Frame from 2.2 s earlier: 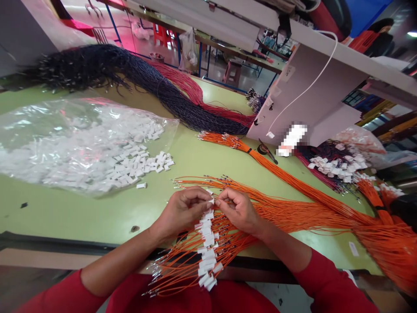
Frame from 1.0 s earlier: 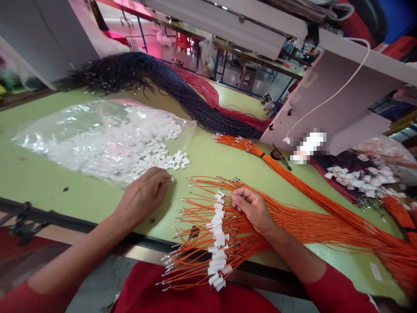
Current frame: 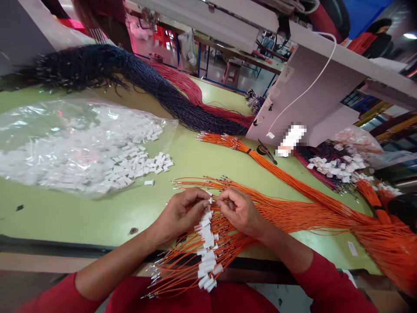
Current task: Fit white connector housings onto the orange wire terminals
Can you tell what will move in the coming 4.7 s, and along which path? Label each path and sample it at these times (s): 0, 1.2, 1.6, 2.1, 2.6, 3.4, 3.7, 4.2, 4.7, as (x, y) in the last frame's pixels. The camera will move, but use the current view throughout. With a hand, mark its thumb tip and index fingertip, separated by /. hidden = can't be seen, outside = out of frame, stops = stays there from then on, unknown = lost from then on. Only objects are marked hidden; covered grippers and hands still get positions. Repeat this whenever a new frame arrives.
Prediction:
left hand: (208, 202)/(211, 203) (195, 184)/(201, 186) (194, 188)/(196, 192) (193, 188)/(195, 194) (196, 189)/(196, 192) (197, 188)/(196, 193) (195, 188)/(195, 193) (196, 188)/(196, 192) (196, 183)/(196, 189)
right hand: (220, 203)/(219, 208) (223, 187)/(220, 190) (220, 184)/(218, 187) (216, 187)/(218, 187) (215, 186)/(218, 187) (218, 186)/(220, 185) (219, 187)/(221, 190) (220, 182)/(220, 185) (216, 193)/(217, 194)

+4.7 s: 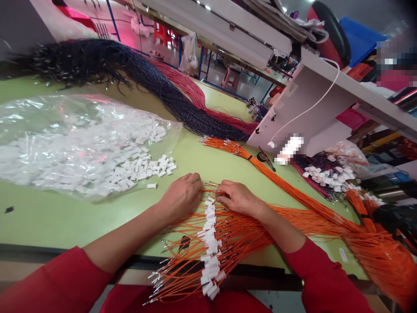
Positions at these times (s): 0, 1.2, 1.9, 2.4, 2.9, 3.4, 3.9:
white connector housing: (152, 186) (152, 186) (152, 186) (168, 187) (215, 202) (217, 204) (210, 202)
left hand: (199, 188)/(199, 193) (218, 197)/(215, 205) (185, 197)/(190, 192) (168, 188)/(169, 190) (214, 203)/(213, 206) (216, 205)/(220, 206) (186, 188)/(193, 188)
right hand: (218, 198)/(219, 199) (220, 201)/(225, 200) (221, 206)/(227, 206) (222, 202)/(226, 204) (224, 204)/(228, 206) (222, 206)/(226, 208) (225, 195)/(225, 197)

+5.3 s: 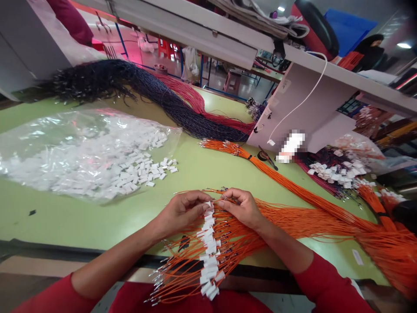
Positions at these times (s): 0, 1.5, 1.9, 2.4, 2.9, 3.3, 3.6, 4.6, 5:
white connector housing: hidden hidden hidden hidden hidden (177, 169) (185, 178) (211, 204) (212, 205)
left hand: (210, 206)/(213, 206) (212, 204)/(214, 206) (213, 205)/(215, 206) (215, 206)/(215, 206) (214, 210)/(213, 215) (175, 170)/(177, 172) (184, 179)/(185, 181) (209, 205)/(210, 203) (214, 209)/(212, 207)

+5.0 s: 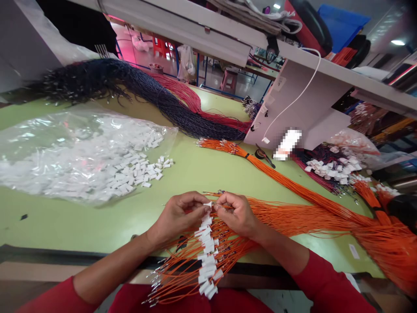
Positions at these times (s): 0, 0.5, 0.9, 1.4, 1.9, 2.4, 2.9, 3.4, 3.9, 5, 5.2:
white connector housing: hidden hidden hidden (208, 196) (207, 200) (209, 202) (211, 204) (212, 202) (211, 205) (201, 206) (201, 206)
left hand: (211, 208)/(209, 206) (212, 215)/(209, 216) (173, 164)/(179, 163) (206, 194)/(205, 193) (208, 195)/(207, 198) (212, 197)/(209, 204) (214, 198)/(209, 206) (215, 198)/(211, 206) (215, 200)/(211, 210) (216, 239)/(217, 248) (211, 234)/(222, 233)
right hand: (217, 207)/(218, 210) (213, 207)/(214, 212) (218, 198)/(218, 200) (217, 202)/(221, 204) (217, 203)/(219, 207) (216, 204)/(218, 206) (218, 206)/(218, 208) (217, 204)/(217, 206) (216, 207)/(217, 210) (226, 190)/(222, 196) (220, 195)/(222, 202)

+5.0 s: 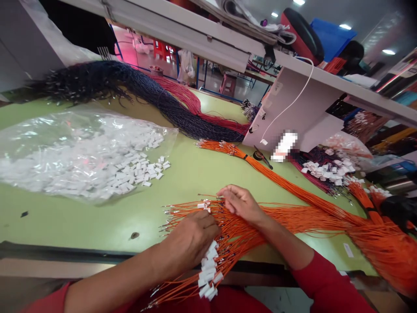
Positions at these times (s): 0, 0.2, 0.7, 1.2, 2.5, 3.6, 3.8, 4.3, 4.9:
white connector housing: hidden hidden hidden (170, 177) (209, 203) (212, 206) (211, 210) (210, 212) hidden
left hand: (216, 236)/(217, 246) (211, 231)/(222, 230) (169, 174)/(174, 171) (168, 177)/(173, 170) (208, 205)/(209, 207) (209, 206)/(215, 206) (207, 210)/(214, 210) (207, 213)/(214, 216) (159, 174)/(159, 177)
right hand: (226, 189)/(222, 196) (220, 194)/(221, 201) (214, 202)/(215, 205) (214, 202)/(218, 207) (216, 205)/(217, 210) (216, 208)/(217, 213) (214, 209)/(215, 216) (214, 208)/(212, 213) (216, 207)/(218, 206)

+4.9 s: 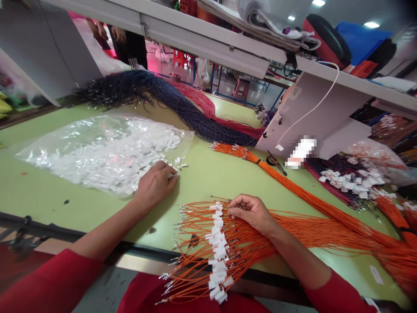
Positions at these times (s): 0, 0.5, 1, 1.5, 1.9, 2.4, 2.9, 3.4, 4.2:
white connector housing: (171, 176) (222, 206) (223, 211) (225, 214) (226, 214) hidden hidden hidden hidden
left hand: (175, 174)/(175, 177) (222, 208)/(221, 211) (223, 212)/(223, 214) (221, 213)/(229, 215) (222, 213)/(228, 215) (211, 223)/(223, 219) (206, 206)/(209, 213) (211, 221)/(212, 226) (210, 215)/(222, 212)
right hand: (228, 211)/(229, 209) (229, 208)/(228, 212) (231, 216)/(232, 222) (233, 218)/(233, 225) (230, 217)/(230, 224) (230, 200)/(228, 202) (231, 199)/(229, 203) (224, 205)/(224, 199) (227, 199)/(225, 201)

